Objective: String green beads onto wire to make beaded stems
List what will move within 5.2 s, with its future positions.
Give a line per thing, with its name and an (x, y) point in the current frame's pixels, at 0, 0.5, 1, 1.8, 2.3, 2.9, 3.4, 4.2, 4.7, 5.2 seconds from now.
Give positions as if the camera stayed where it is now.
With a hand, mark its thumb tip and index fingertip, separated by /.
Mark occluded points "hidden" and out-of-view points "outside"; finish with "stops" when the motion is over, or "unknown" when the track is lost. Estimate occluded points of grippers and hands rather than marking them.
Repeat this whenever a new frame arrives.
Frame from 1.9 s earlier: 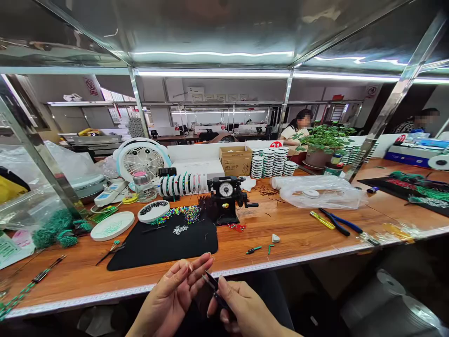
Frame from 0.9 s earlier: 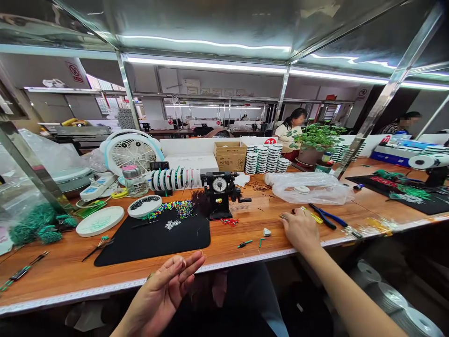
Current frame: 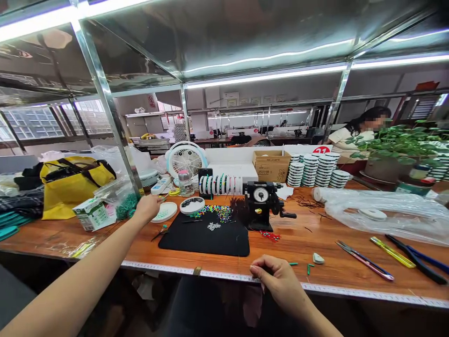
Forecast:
green and black beaded stem: (293, 264) (293, 264) (279, 285) (248, 331) (278, 277) (297, 241) (302, 259) stops
thin dark wire: hidden hidden hidden hidden hidden hidden hidden hidden (244, 230) (250, 266)
left hand: (167, 193)/(166, 196) (264, 259)/(263, 254) (255, 263)/(251, 271) (209, 257)/(209, 273) unknown
right hand: (249, 264)/(253, 276) (261, 258)/(259, 267) (276, 274)/(272, 281) outside (247, 327)/(238, 331) (290, 254)/(292, 256) (257, 255)/(262, 267) (260, 259)/(261, 268) (255, 240)/(254, 248) (248, 257)/(249, 268)

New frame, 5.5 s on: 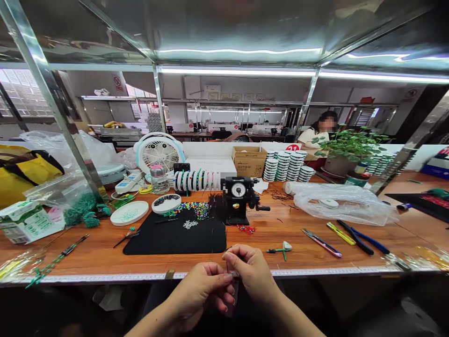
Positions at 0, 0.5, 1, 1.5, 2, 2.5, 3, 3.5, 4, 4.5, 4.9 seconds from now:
thin dark wire: (227, 266) (228, 252) (228, 264) (229, 265) (229, 264) (229, 264) (229, 265) (229, 265) (232, 258) (239, 250) (207, 270)
left hand: (234, 274)/(230, 285) (220, 252)/(223, 254) (220, 251)/(224, 255) (223, 252)/(218, 265) (224, 253)/(217, 269) (224, 253)/(217, 269) (225, 253)/(218, 270) (225, 253)/(216, 277) (233, 250)/(229, 272) (244, 250)/(246, 256) (238, 252)/(237, 254)
right hand: (225, 253)/(226, 262) (236, 245)/(234, 254) (230, 261)/(232, 270) (233, 261)/(234, 271) (232, 263)/(234, 274) (233, 264)/(235, 275) (233, 265)/(235, 275) (233, 263)/(235, 275) (235, 251)/(237, 268) (246, 248)/(242, 258) (240, 249)/(238, 260)

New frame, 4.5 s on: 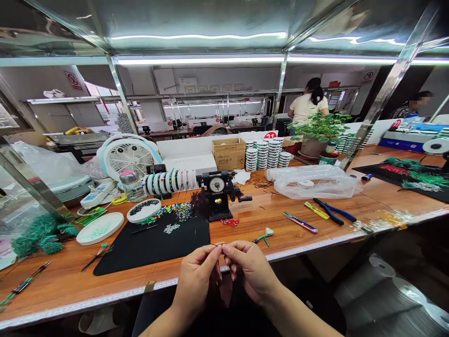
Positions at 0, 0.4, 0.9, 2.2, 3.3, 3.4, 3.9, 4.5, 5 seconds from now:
green and black beaded stem: (259, 240) (259, 240) (259, 240) (238, 242) (240, 230) (238, 233) (244, 237) (250, 242) (218, 243)
short green beaded piece: (267, 242) (267, 242) (267, 242) hidden hidden hidden hidden (255, 245) (256, 243)
thin dark wire: (218, 248) (185, 277) (186, 260) (222, 247) (207, 262) (211, 261) (221, 256) (219, 257) (210, 244)
left hand: (222, 248)/(226, 252) (217, 250)/(218, 253) (215, 242)/(214, 248) (203, 230)/(207, 243) (195, 237)/(204, 247) (206, 241)/(213, 259) (174, 234)/(178, 228) (175, 230)/(178, 230) (210, 239)/(212, 240)
right hand: (224, 245)/(222, 256) (219, 247)/(219, 258) (220, 250)/(218, 247) (231, 250)/(231, 258) (230, 250)/(231, 242) (223, 253)/(224, 243) (218, 253)/(220, 265) (215, 260)/(218, 270) (211, 258)/(212, 265)

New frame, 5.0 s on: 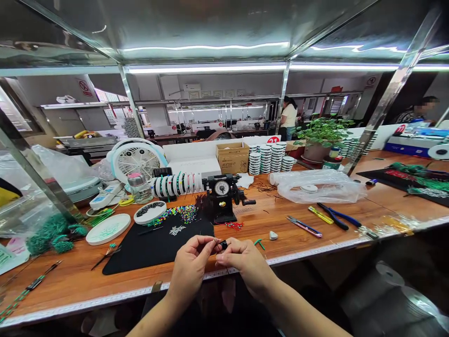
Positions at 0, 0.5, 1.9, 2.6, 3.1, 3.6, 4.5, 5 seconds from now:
green and black beaded stem: (224, 244) (225, 244) (252, 246) (235, 247) hidden hidden (207, 244) (248, 254)
thin dark wire: (216, 245) (218, 242) (238, 240) (234, 245) (232, 248) hidden hidden (233, 270)
left hand: (217, 240)/(217, 242) (216, 244)/(217, 242) (231, 244)/(232, 251) (231, 248)/(233, 254) (231, 250)/(232, 258) (228, 254)/(236, 259) (241, 293)/(237, 296) (229, 278)/(228, 288)
right hand: (217, 259)/(218, 265) (219, 258)/(222, 266) (248, 223)/(249, 232) (242, 243)/(236, 249) (240, 249)/(235, 255) (240, 252)/(239, 257) (212, 276)/(203, 255) (227, 325)/(219, 325)

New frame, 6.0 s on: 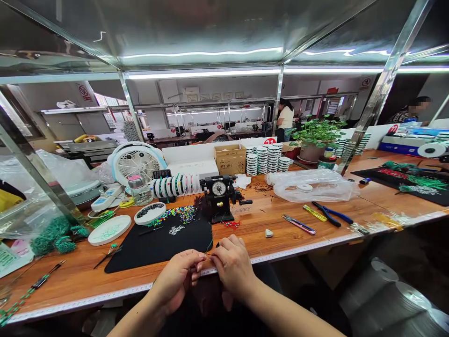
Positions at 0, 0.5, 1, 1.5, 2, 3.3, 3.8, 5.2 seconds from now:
green and black beaded stem: (217, 245) (206, 241) (201, 248) (207, 248) (204, 238) (204, 247) (198, 240) (202, 247)
left hand: (206, 254)/(201, 264) (201, 253)/(207, 252) (199, 243)/(198, 249) (200, 254)/(209, 252) (199, 250)/(199, 254) (199, 252)/(203, 255) (198, 250)/(200, 254) (194, 252)/(202, 247)
right hand: (215, 255)/(216, 260) (206, 233)/(204, 237) (203, 257)/(204, 262) (205, 234)/(203, 238) (204, 253)/(199, 255) (202, 232)/(201, 237) (204, 253)/(196, 256) (200, 235)/(198, 239)

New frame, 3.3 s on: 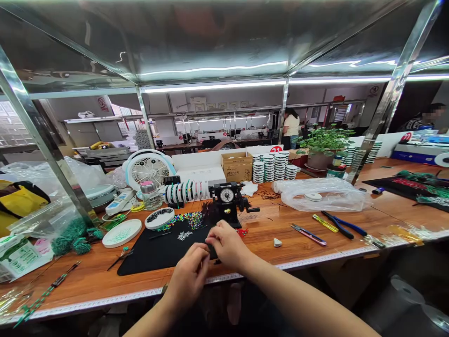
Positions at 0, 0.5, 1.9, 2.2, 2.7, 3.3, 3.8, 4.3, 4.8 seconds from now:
green and black beaded stem: (213, 253) (207, 245) (211, 253) (213, 254) (205, 254) (213, 247) (224, 260) stops
left hand: (208, 258)/(212, 261) (207, 256)/(209, 260) (203, 257)/(211, 253) (205, 257)/(212, 257) (205, 248)/(204, 253) (203, 254)/(211, 258) (220, 244)/(224, 248) (223, 245)/(226, 245) (225, 252)/(226, 258)
right hand: (211, 238)/(209, 243) (213, 259)/(205, 261) (208, 240)/(207, 245) (211, 239)/(208, 246) (209, 262)/(207, 270) (219, 264)/(205, 258) (223, 235)/(226, 241) (225, 237)/(225, 242) (223, 252)/(224, 247)

